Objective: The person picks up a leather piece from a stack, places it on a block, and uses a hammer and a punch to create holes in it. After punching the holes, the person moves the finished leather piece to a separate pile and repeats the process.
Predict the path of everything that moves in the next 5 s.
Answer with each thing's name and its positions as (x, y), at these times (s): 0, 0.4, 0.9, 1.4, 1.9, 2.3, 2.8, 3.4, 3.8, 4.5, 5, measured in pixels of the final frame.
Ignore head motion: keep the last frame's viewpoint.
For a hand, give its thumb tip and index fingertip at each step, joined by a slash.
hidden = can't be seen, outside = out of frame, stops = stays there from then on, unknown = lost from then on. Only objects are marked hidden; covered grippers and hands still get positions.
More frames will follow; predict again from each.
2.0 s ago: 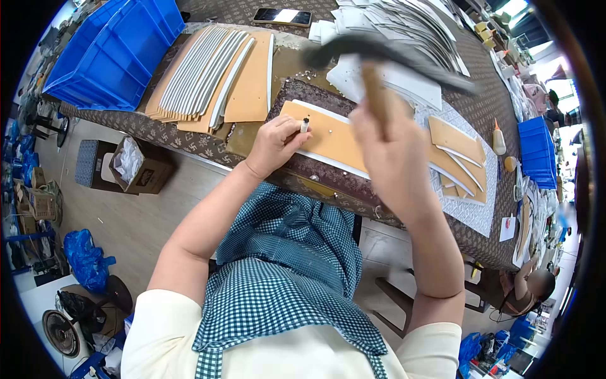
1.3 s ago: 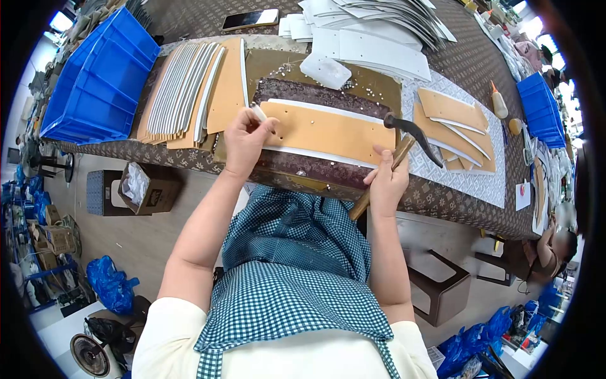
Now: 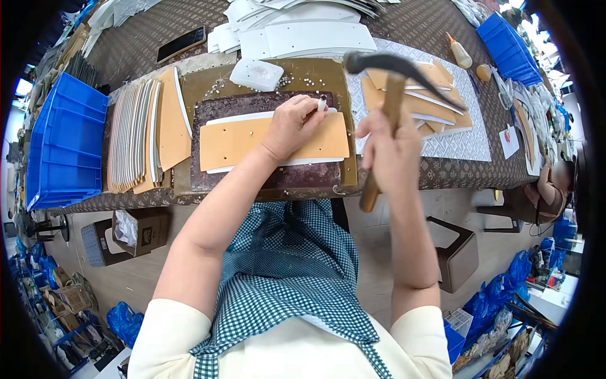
wooden-handled hammer: (390, 114) (373, 116) (371, 120) (355, 155) (355, 160) (355, 159) (517, 145) (409, 125) (357, 156) stops
small white-wrapped hole punch: (322, 104) (322, 105) (321, 105) (308, 97) (313, 130) (317, 132) (325, 135) (325, 136) (324, 135) (183, 154) (181, 160)
left hand: (322, 113)/(320, 111) (322, 113)/(319, 110) (321, 114)/(319, 110) (316, 107)/(305, 110) (317, 143)/(319, 133) (320, 144)/(322, 135) (324, 146)/(324, 140) (326, 147)/(322, 141) (327, 146)/(325, 141) (190, 151)/(192, 144) (191, 155)/(184, 155)
right hand: (374, 111)/(371, 115) (363, 118)/(374, 120) (358, 119)/(370, 123) (347, 146)/(339, 146) (350, 147)/(345, 149) (350, 146)/(344, 151) (485, 132)/(461, 109) (386, 136)/(394, 130) (351, 141)/(347, 147) (346, 145)/(343, 146) (346, 151)/(342, 147)

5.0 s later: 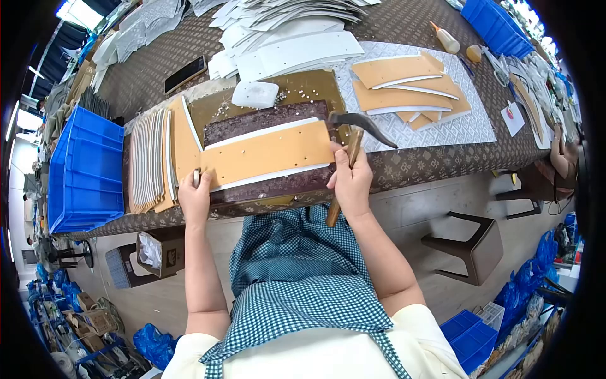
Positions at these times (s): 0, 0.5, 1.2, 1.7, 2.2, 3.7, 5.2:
wooden-handled hammer: (350, 156) (360, 166) (348, 172) (346, 174) (353, 165) (288, 161) (147, 54)
small white-wrapped hole punch: (196, 178) (153, 149) (187, 178) (176, 169) (186, 182) (206, 152) (222, 140)
tan leather piece with white backing: (268, 154) (251, 82) (395, 72) stops
tan leather piece with white backing: (186, 137) (180, 140) (172, 144) (165, 135) (248, 151) (259, 160) (265, 158)
left hand: (204, 173)/(199, 174) (167, 136)/(164, 136) (190, 180)/(185, 159) (171, 175)/(170, 164) (194, 178)/(198, 165) (212, 155)/(212, 150) (226, 145)/(225, 140)
right hand: (341, 150)/(339, 148) (354, 159)/(350, 157) (345, 156)/(343, 153) (343, 155)/(342, 156) (346, 157)/(343, 155) (277, 156)/(279, 159) (134, 74)/(157, 82)

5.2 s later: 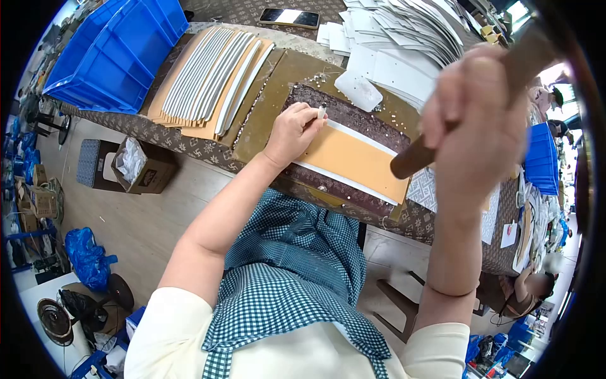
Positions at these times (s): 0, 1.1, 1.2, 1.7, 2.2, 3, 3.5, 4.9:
wooden-handled hammer: (502, 85) (373, 171) (373, 171) (371, 170) (355, 151) (408, 191) (413, 205) (415, 204)
small white-wrapped hole punch: (321, 114) (301, 134) (301, 135) (305, 141) (309, 141) (297, 139) (296, 131) (400, 150)
left hand: (323, 121)/(323, 115) (307, 141)/(308, 135) (306, 144)/(308, 137) (309, 150)/(311, 143) (313, 151)/(311, 145) (304, 145)/(308, 140) (303, 139)/(304, 136) (401, 159)/(400, 157)
right hand: (468, 60)/(443, 72) (371, 159)/(365, 162) (371, 159)/(365, 162) (362, 159)/(359, 166) (349, 152)/(361, 150) (403, 183)/(395, 185) (414, 195)/(407, 193) (416, 194)/(409, 194)

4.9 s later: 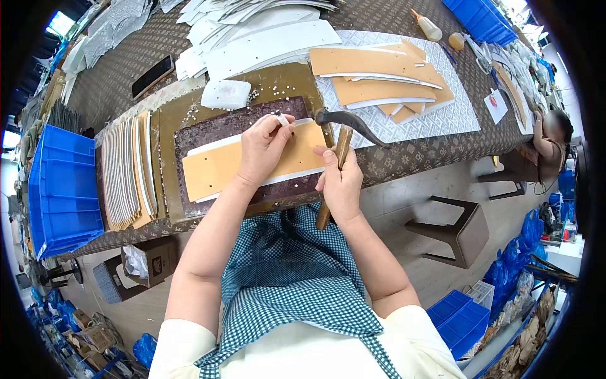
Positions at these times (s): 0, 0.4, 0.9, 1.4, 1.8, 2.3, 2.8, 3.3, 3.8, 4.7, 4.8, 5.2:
wooden-handled hammer: (338, 159) (367, 113) (353, 101) (350, 145) (337, 168) (338, 168) (337, 162) (355, 170) (353, 170) (334, 169) (335, 168) (325, 168)
small white-wrapped hole punch: (283, 120) (292, 119) (294, 119) (293, 119) (276, 109) (291, 144) (306, 151) (304, 152) (301, 154) (175, 183) (169, 189) (172, 192)
tan leather piece with white backing: (254, 160) (254, 160) (254, 160) (254, 160) (254, 160) (254, 160) (254, 160) (254, 160) (254, 160) (255, 157) (255, 157) (240, 161)
left hand: (290, 127)/(289, 126) (293, 128)/(293, 125) (293, 127)/(293, 121) (295, 131)/(292, 126) (285, 119)/(276, 126) (297, 155)/(299, 146) (304, 159)/(303, 154) (303, 159)/(300, 156) (303, 161)/(300, 156) (184, 178)/(186, 174) (177, 181)/(174, 177) (178, 188)/(172, 181)
right hand: (329, 150)/(327, 152) (345, 118)/(345, 120) (331, 109)/(341, 114) (332, 144)/(333, 150) (329, 157)/(325, 158) (329, 157)/(326, 159) (324, 158)/(326, 160) (342, 178)/(355, 175) (342, 177)/(352, 173) (328, 155)/(323, 148) (329, 155)/(326, 146) (315, 159)/(314, 152)

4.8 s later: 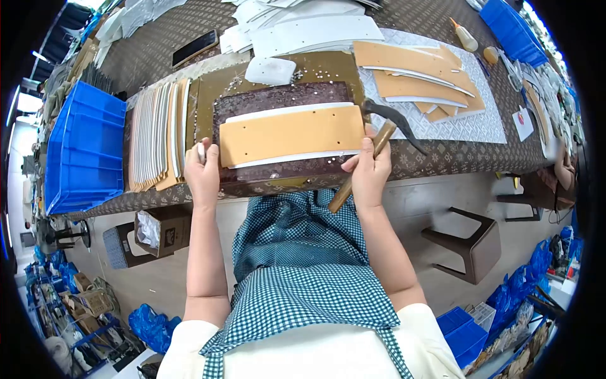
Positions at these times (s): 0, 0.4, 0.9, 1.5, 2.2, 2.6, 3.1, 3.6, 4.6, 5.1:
wooden-handled hammer: (372, 152) (363, 150) (365, 149) (363, 154) (363, 155) (362, 156) (359, 155) (360, 154) (362, 152) (379, 162)
small white-wrapped hole punch: (202, 153) (204, 157) (147, 113) (166, 137) hidden hidden hidden hidden (142, 115) (247, 101)
tan leather piece with white backing: (292, 135) (276, 137) (256, 30) (400, 52) stops
tan leather piece with white backing: hidden hidden hidden hidden hidden hidden hidden (144, 134) (163, 120) (276, 124)
stack of tan and white leather pieces: (158, 135) (158, 135) (158, 135) (158, 135) (159, 136) (162, 131) (163, 130) (166, 131) (184, 118) (177, 124)
left hand: (211, 145)/(208, 141) (211, 153)/(205, 146) (162, 101)/(158, 102) (172, 134)/(165, 135) (125, 149)/(132, 165) (142, 135)/(152, 144) (146, 143)/(153, 147) (144, 140)/(147, 136) (153, 121)/(147, 119) (245, 111)/(249, 102)
right hand: (368, 138)/(365, 130) (355, 139)/(353, 134) (359, 139)/(356, 137) (356, 139)/(354, 135) (354, 138)/(353, 135) (354, 138)/(352, 142) (352, 139)/(351, 141) (351, 138)/(350, 141) (353, 139)/(350, 139) (372, 152)/(367, 153)

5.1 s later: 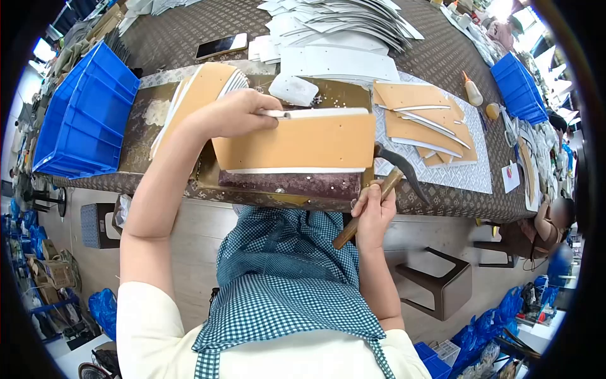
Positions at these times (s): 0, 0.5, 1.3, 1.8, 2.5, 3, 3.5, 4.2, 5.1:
wooden-handled hammer: (381, 195) (370, 189) (317, 163) (314, 150) outside (321, 142) (318, 158) (313, 158) (321, 44)
small white-wrapped hole punch: (276, 114) (301, 124) (247, 119) (258, 119) (261, 118) (261, 117) (245, 119) (252, 145) (257, 145)
tan leather piece with white backing: (295, 142) (304, 152) (294, 151) stops
left hand: (273, 123)/(276, 115) (297, 129)/(306, 118) (255, 122)/(254, 118) (262, 124)/(261, 119) (263, 124)/(261, 121) (262, 126)/(262, 119) (256, 125)/(246, 133) (259, 153)/(257, 147) (261, 154)/(257, 151)
right hand: (376, 185)/(371, 185) (365, 181)/(360, 180) (308, 155)/(307, 158) (300, 148)/(301, 153) outside/(273, 7) (308, 129)/(310, 140) (311, 145)/(309, 152) (302, 150)/(302, 156) (266, 73)/(269, 78)

